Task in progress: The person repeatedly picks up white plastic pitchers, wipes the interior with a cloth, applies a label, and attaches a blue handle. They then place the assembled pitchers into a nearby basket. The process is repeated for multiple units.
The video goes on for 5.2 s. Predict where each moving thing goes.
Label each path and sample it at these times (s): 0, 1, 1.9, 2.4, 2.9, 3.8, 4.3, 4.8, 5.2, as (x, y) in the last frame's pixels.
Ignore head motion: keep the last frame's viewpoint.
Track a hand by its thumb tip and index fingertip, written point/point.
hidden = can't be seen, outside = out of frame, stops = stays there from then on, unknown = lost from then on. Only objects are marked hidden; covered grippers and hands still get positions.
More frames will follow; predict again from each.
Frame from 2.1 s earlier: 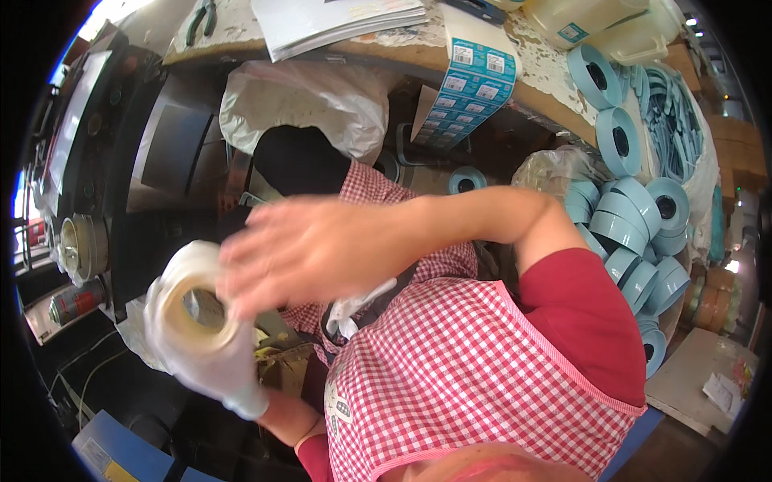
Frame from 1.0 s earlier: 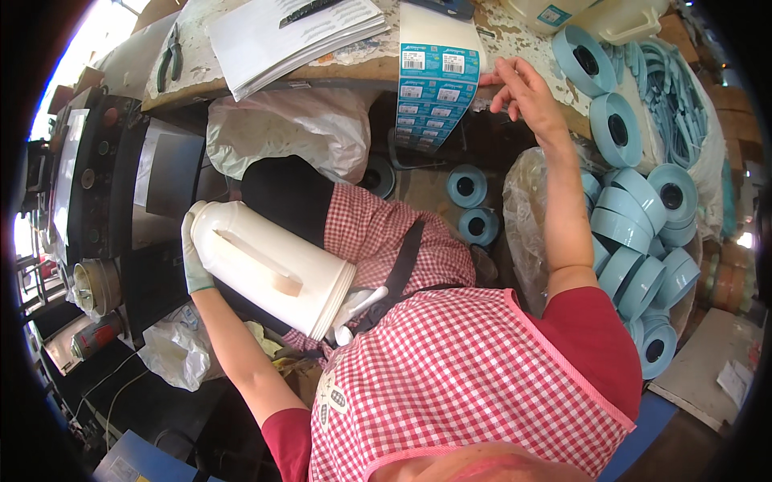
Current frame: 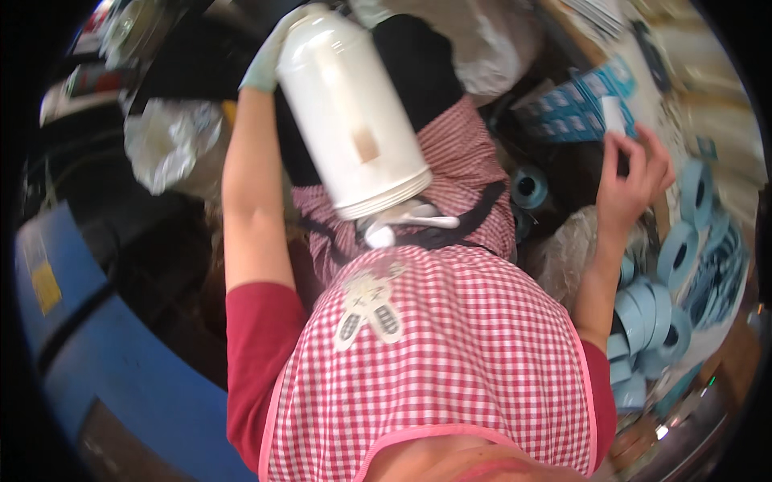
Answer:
white plastic pitcher: (350, 114) (344, 125) (340, 118) (349, 114) (328, 98) (335, 102) (176, 73) (127, 29) hidden
teal barcode label: (614, 116) (389, 166) hidden hidden hidden hidden hidden hidden hidden
small logo sticker: hidden hidden hidden hidden (370, 52) (328, 84) hidden hidden hidden
left hand: (303, 13)/(323, 11) (284, 15)/(310, 10) (288, 13)/(285, 29) (306, 9)/(305, 23) (285, 70)/(301, 65) (276, 82)/(261, 68) (114, 50)/(125, 15) (175, 194)/(235, 115) (72, 162)/(125, 78)
right hand: (611, 139)/(619, 140) (412, 155)/(418, 141) outside outside/(603, 7) (396, 37)/(417, 37) outside (475, 26)/(447, 48) unknown

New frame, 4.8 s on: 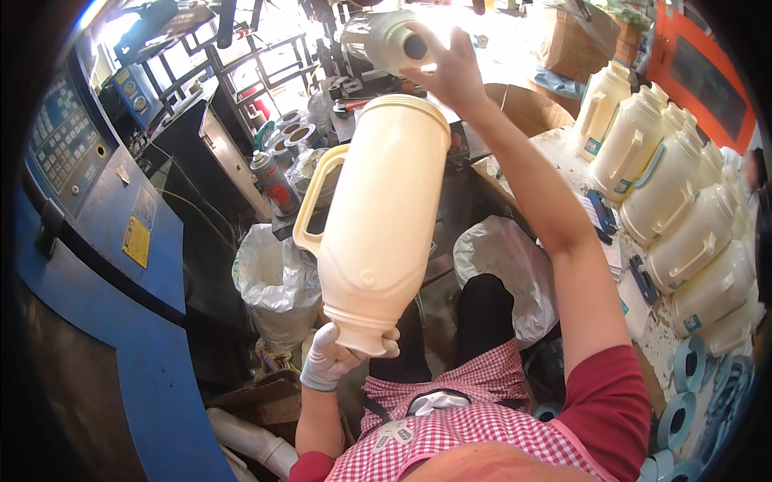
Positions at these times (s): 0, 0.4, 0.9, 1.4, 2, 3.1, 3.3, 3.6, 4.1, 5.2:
white plastic pitcher: (380, 217) (339, 174) (404, 48) stops
white plastic pitcher: (388, 42) (550, 154) (461, 293) (435, 250) (485, 331) (444, 328) (455, 331) (436, 341) (436, 341) (459, 344)
blue plastic handle: hidden hidden hidden hidden hidden hidden (742, 337) (442, 224) (365, 232) (453, 262)
left hand: (333, 326)/(379, 305) (308, 250)/(352, 238) (417, 37)/(423, 43) (426, 60)/(406, 49) (494, 222)/(487, 211) (414, 250)/(420, 248) (442, 285)/(447, 267) (397, 267)/(447, 244) (350, 233)/(389, 228) (385, 290)/(399, 276)
right hand: (407, 69)/(414, 38) (616, 197)/(629, 154) (466, 196)/(464, 184) (427, 176)/(431, 149) (516, 236)/(506, 242) unknown

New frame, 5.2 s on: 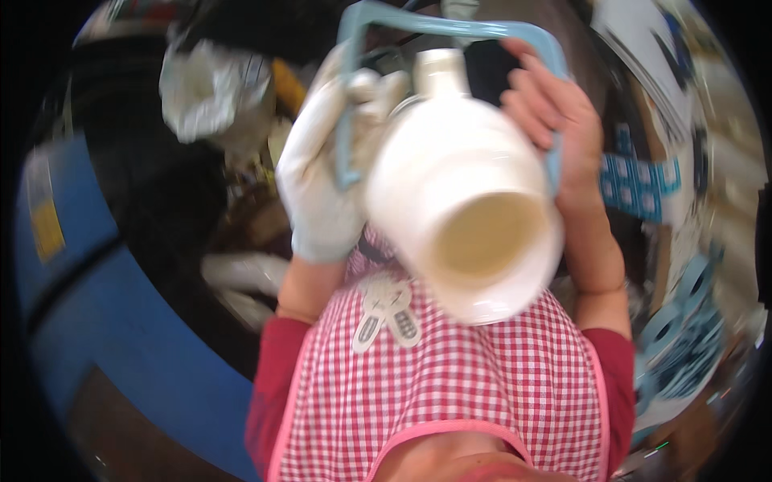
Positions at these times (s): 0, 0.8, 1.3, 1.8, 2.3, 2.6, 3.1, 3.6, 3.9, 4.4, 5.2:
white plastic pitcher: (458, 199) (454, 224) (708, 185) hidden hidden hidden hidden hidden hidden hidden hidden
white plastic pitcher: hidden hidden hidden hidden hidden hidden hidden (317, 298) (314, 289) (241, 251) (418, 111)
blue plastic handle: (449, 27) (442, 3) (626, 227) hidden hidden hidden hidden hidden hidden hidden hidden
teal barcode label: (669, 171) (669, 171) (669, 171) (669, 171) (669, 171) (668, 161) (625, 144) (546, 125) (474, 104) (515, 112) (501, 72)
left hand: (309, 96)/(339, 56) (345, 88)/(362, 48) (138, 72)/outside (321, 53)/(368, 55) (453, 66)/(469, 71) (591, 158)/(598, 155) (344, 119)/(356, 112) (292, 269)/(270, 274) (294, 268)/(288, 270) (293, 273)/(284, 270) (367, 183)/(388, 180)
right hand: (536, 63)/(504, 45) (597, 81)/(515, 55) (741, 207)/(738, 166) unknown

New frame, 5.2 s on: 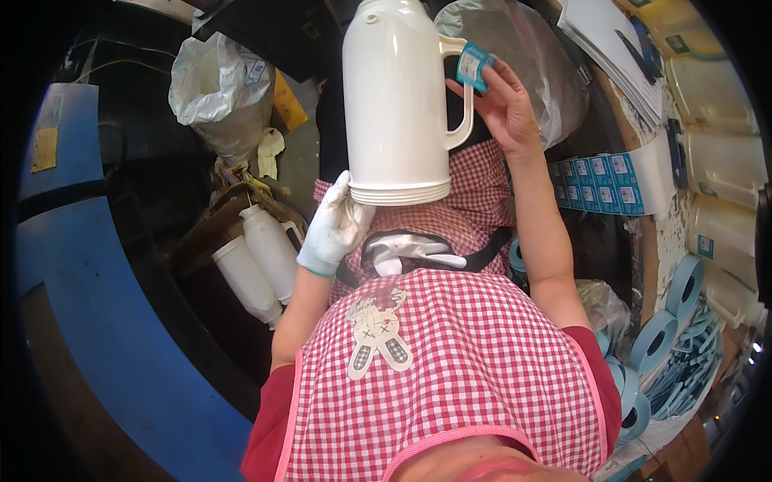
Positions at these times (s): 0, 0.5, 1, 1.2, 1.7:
white plastic pitcher: (396, 102) (394, 115) (392, 116) (391, 117) (397, 111)
teal barcode label: (474, 67) (422, 77) (421, 161) (419, 161) (420, 199)
left hand: (340, 175)/(362, 172) (385, 150)/(377, 120) (370, 152)/(367, 126) (370, 153)/(367, 126) (344, 165)/(356, 152)
right hand: (492, 74)/(489, 57) (435, 83)/(431, 62) (429, 155)/(430, 139) (426, 156)/(428, 140) outside/(383, 9)

